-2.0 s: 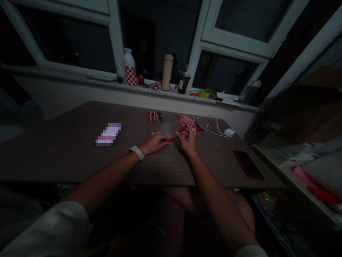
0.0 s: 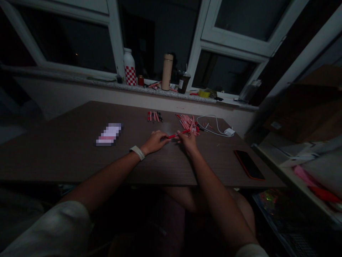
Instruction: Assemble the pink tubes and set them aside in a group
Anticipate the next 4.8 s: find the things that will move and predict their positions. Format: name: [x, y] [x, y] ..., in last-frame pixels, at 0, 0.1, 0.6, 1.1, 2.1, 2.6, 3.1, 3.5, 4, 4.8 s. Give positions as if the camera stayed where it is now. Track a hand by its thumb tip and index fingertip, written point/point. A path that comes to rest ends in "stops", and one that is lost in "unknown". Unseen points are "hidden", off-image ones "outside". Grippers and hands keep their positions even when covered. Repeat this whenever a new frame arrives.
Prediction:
red pen barrel: [178, 135] [177, 134] [188, 133] [187, 133] [185, 133] [184, 134] [185, 134] [185, 135] [185, 137] [179, 140]
left hand: [170, 140]/[170, 140] [170, 139]/[170, 138] [162, 137]/[162, 137] [161, 138]/[161, 138] [163, 151]/[161, 150] [152, 168]/[152, 166] [160, 137]/[160, 135] [165, 137]/[164, 137] [166, 136]/[165, 138] [168, 134]/[168, 133]
right hand: [176, 131]/[183, 131] [177, 131]/[181, 131] [188, 129]/[189, 131] [188, 129]/[189, 133] [187, 131]/[187, 134] [187, 130]/[187, 134] [188, 131]/[187, 134] [187, 129]/[186, 133] [186, 130]/[186, 133] [177, 135]/[178, 138]

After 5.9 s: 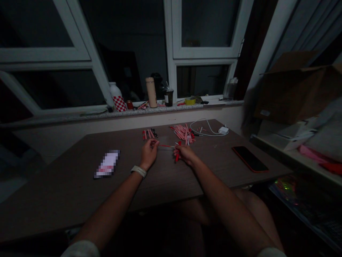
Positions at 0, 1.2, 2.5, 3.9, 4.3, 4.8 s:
red pen barrel: [178, 152] [179, 151] [178, 148] [181, 142] [181, 140] [180, 140]
thin red ink refill: [166, 146] [166, 143] [163, 142] [161, 140] stops
left hand: [158, 142]/[157, 143] [158, 143]/[160, 142] [156, 140]/[154, 141] [153, 139]/[151, 140] stops
right hand: [175, 146]/[175, 148] [176, 145]/[176, 148] [182, 140]/[180, 142] [184, 140]/[184, 142] stops

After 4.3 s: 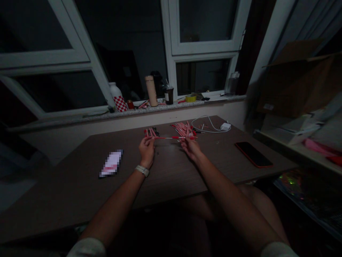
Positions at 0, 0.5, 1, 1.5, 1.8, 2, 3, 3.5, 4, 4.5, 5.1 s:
red pen barrel: [183, 138] [182, 137] [182, 138] [181, 138] [175, 139] [170, 143] [172, 146] stops
left hand: [155, 137]/[152, 138] [153, 137]/[151, 138] [153, 137]/[150, 138] [152, 137]/[150, 138] [157, 138]/[154, 138] [160, 138]/[159, 139] [161, 156]/[157, 152] [163, 143]/[158, 143] [159, 139]/[159, 141] [162, 141]/[161, 143] [164, 143]/[162, 144]
right hand: [185, 137]/[184, 138] [185, 136]/[185, 138] [185, 137]/[184, 138] [183, 136]/[182, 137] [179, 138]/[178, 138] [174, 144]/[173, 143] [171, 149]/[173, 147] [170, 152]/[172, 149] [170, 154]/[171, 151] [169, 154]/[171, 151] [170, 149]/[170, 151]

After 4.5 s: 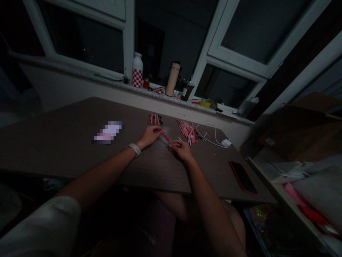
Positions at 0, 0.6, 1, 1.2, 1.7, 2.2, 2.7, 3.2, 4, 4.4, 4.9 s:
right hand: [168, 146]/[170, 144] [171, 142]/[169, 143] [171, 140]/[171, 146] [170, 141]/[170, 146] [170, 140]/[170, 145] [171, 139]/[169, 147] [168, 141]/[169, 145] [171, 138]/[168, 146] [168, 142]/[171, 142] [170, 140]/[168, 144] [175, 136]/[169, 140]

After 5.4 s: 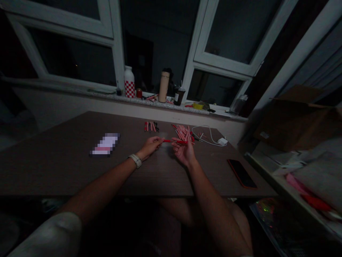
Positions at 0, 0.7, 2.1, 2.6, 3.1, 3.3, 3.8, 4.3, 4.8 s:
red pen barrel: [173, 141] [174, 142] [176, 141] [180, 141] [183, 143] [183, 143] [182, 143] [180, 142] [173, 145]
left hand: [165, 139]/[162, 143] [166, 141]/[163, 145] [167, 143]/[164, 150] [167, 144]/[164, 149] [170, 150]/[166, 154] stops
right hand: [188, 135]/[173, 139] [190, 134]/[176, 139] [174, 140]/[174, 142] [174, 139]/[176, 140] [176, 140]/[184, 133] [176, 140]/[184, 135] [176, 140]/[185, 136] [176, 140]/[183, 135] [172, 141]/[174, 145]

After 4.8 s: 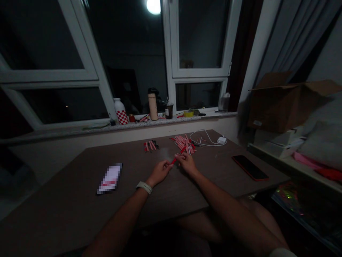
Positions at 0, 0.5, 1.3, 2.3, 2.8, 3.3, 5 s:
red pen barrel: [176, 160] [173, 157] [161, 145] stops
left hand: [174, 165]/[171, 168] [174, 163]/[171, 171] [169, 159]/[168, 169] [169, 159]/[167, 168] [169, 159]/[168, 169] [169, 159]/[167, 160] [167, 156]/[164, 161]
right hand: [174, 155]/[178, 159] [170, 158]/[173, 160] [162, 147]/[163, 150] unknown

